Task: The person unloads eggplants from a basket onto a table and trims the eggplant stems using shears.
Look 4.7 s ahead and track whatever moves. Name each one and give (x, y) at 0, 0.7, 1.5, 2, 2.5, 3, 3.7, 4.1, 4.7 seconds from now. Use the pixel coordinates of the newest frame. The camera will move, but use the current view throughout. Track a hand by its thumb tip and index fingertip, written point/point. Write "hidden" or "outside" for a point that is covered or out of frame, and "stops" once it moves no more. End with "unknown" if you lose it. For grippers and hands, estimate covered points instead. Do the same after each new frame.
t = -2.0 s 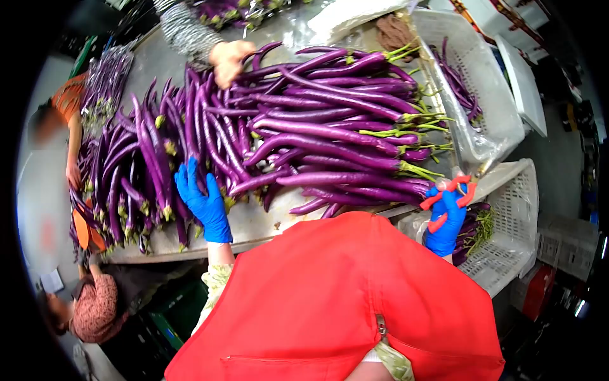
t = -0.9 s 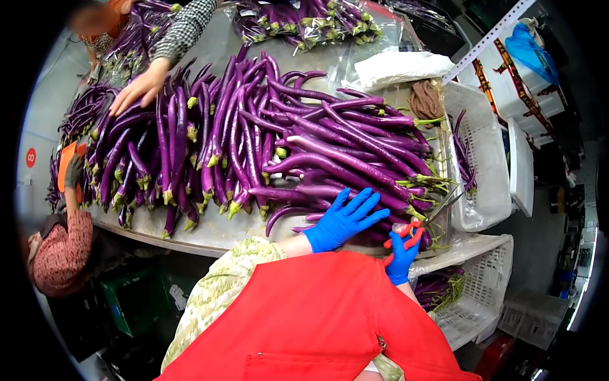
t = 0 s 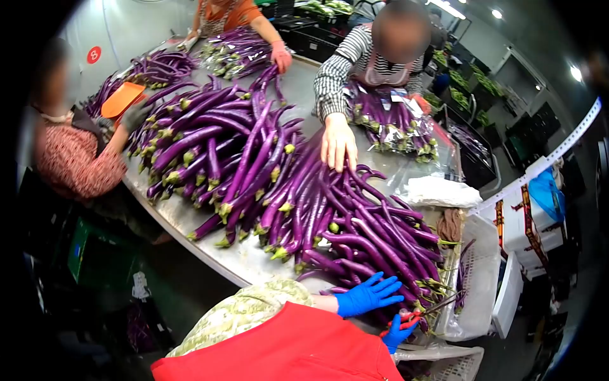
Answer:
red-handled shears: (422, 314) (419, 315) (430, 330) (444, 350) (438, 353) (427, 343) (443, 333) stops
left hand: (379, 301)/(403, 296) (379, 302)/(403, 296) (380, 298)/(404, 295) (377, 318)/(402, 303) (415, 268)/(431, 250) (419, 275)/(432, 254) (269, 165)/(250, 143) (355, 225)/(356, 201) (350, 227)/(352, 207)
right hand: (397, 317)/(413, 311) (394, 318)/(410, 311) (415, 329)/(434, 325) (428, 347)/(439, 342) (422, 353)/(431, 347) (413, 345)/(429, 340) (425, 333)/(434, 331) (424, 336)/(438, 333) (422, 338)/(437, 335)

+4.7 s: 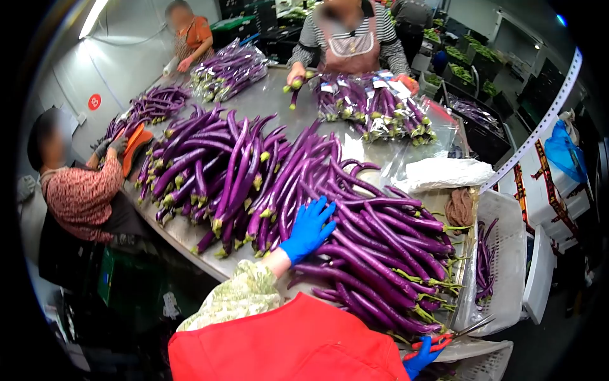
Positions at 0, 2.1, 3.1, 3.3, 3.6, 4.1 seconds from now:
left hand: (334, 225)/(334, 204) (259, 274)/(262, 264) (267, 273)/(269, 264) (266, 272)/(269, 263) (266, 271)/(269, 263) (259, 236)/(258, 219)

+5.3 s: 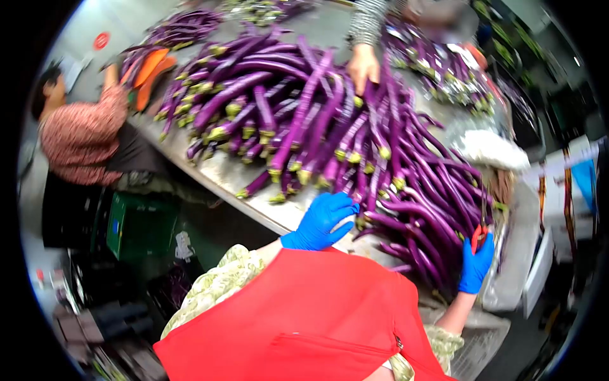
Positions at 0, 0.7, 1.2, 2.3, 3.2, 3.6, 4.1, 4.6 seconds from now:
red-handled shears: (482, 227) (441, 198) (405, 178) (359, 223) (306, 201) (237, 153) (285, 196) (322, 244)
bunch of trimmed eggplants: (373, 138) (373, 138) (373, 138) (370, 145) (343, 135) (289, 94) (265, 90) (265, 90)
long slender eggplant: hidden hidden hidden (422, 140) (422, 140) (422, 140) (422, 140) (329, 135)
left hand: (352, 224)/(357, 210) (303, 208)/(307, 194) (266, 134)/(266, 120) (429, 105)/(428, 103) (361, 100)/(352, 100) (295, 56)/(290, 59) (339, 64)/(344, 59) (323, 116)/(328, 122)
right hand: (468, 240)/(489, 228) (415, 211)/(426, 202) (374, 189)/(387, 178) (347, 211)/(361, 212) (276, 191)/(299, 185) (212, 149)/(234, 136) (256, 183)/(269, 181) (299, 217)/(314, 213)

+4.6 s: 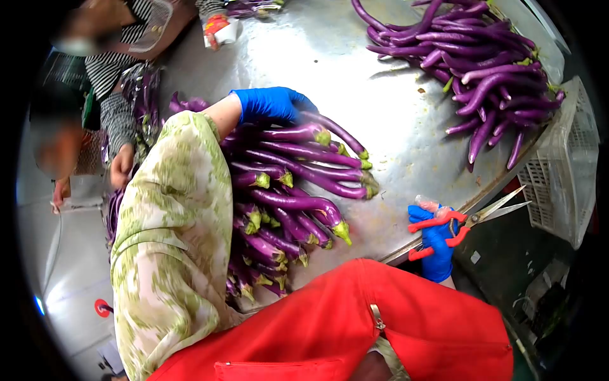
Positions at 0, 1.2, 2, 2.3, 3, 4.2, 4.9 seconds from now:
red-handled shears: (471, 220) (503, 191) (587, 145) (587, 109) (570, 91) hidden (576, 85)
long slender eggplant: (331, 126) (267, 156) (282, 121) (280, 145) stops
curved dark eggplant: (428, 17) (428, 17) (428, 17) (428, 17) (420, 12) (323, 54) (323, 54)
handful of long eggplants: hidden hidden (488, 8) (488, 8) (488, 8) (472, 9) hidden
left hand: (307, 121)/(316, 118) (427, 192)/(414, 155) (303, 147)/(298, 129) (344, 126)/(323, 115) outside (490, 9)/outside unknown
right hand: (428, 227)/(428, 203) (475, 223)/(469, 202) (572, 152)/(569, 140) (581, 121)/(572, 108) (567, 104)/(557, 100) (579, 94)/(570, 87) (578, 106)/(571, 87)

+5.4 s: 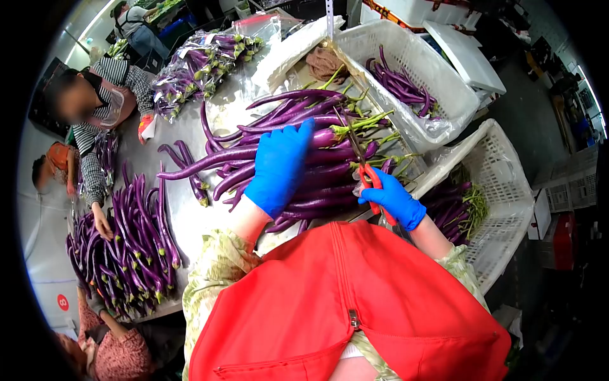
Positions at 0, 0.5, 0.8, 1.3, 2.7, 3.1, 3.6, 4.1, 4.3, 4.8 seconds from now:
red-handled shears: (363, 162) (394, 159) (348, 136) (277, 156) (281, 177) (280, 196) (270, 197) (268, 195) (275, 192) (280, 187)
curved dark eggplant: (183, 167) (183, 167) (183, 167) (183, 167) (183, 167) (183, 167) (176, 162) (183, 186) stops
short dark eggplant: (192, 170) (192, 170) (192, 170) (192, 170) (192, 170) (192, 170) (188, 167) (188, 192) (193, 199) (193, 199)
handful of long eggplants: (266, 152) (265, 179) (243, 202) (227, 214) (170, 229) (170, 229) (170, 229) (170, 229) (170, 229) (174, 220)
left hand: (295, 145)/(309, 120) (309, 161)/(308, 148) (281, 186)/(281, 175) (246, 207)/(246, 190) (189, 198)/(187, 195) (199, 181)/(177, 183) (199, 172)/(179, 176) (205, 214)/(184, 210) (199, 250)/(181, 248) (196, 248)/(187, 246)
right hand: (359, 192)/(354, 171) (388, 172)/(383, 159) (358, 161)/(343, 145) (299, 182)/(288, 183) (287, 195)/(277, 192) (295, 224)/(278, 209) (279, 219)/(267, 207) (279, 220)/(268, 208) (286, 217)/(274, 205) (290, 214)/(278, 202)

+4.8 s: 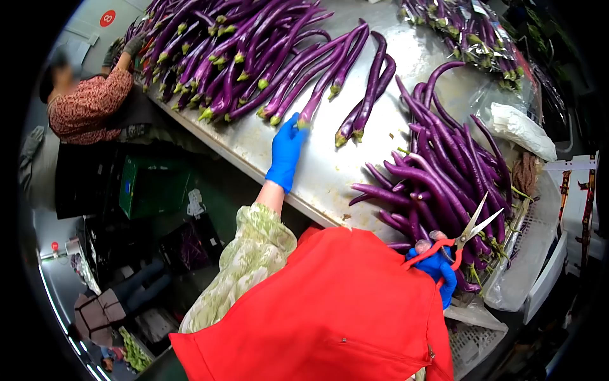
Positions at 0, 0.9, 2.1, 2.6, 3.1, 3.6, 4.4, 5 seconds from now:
red-handled shears: (461, 241) (460, 244) (443, 260) (452, 266) (447, 263) (452, 254) (456, 242) (496, 289)
handful of long eggplants: (322, 86) (336, 77) (333, 85) stops
left hand: (306, 132)/(297, 116) (324, 121)/(332, 103) (378, 269)/(391, 262) (393, 262)/(402, 251) (396, 271)/(404, 263) (400, 263)/(407, 257) (399, 253)/(408, 244) (423, 262)/(432, 253)
right hand: (445, 268)/(439, 235) (439, 254)/(427, 231) (429, 277)/(416, 257) (433, 287)/(421, 267) (432, 283)/(418, 265) (434, 271)/(420, 255) (437, 264)/(426, 250) (472, 299)/(473, 283)

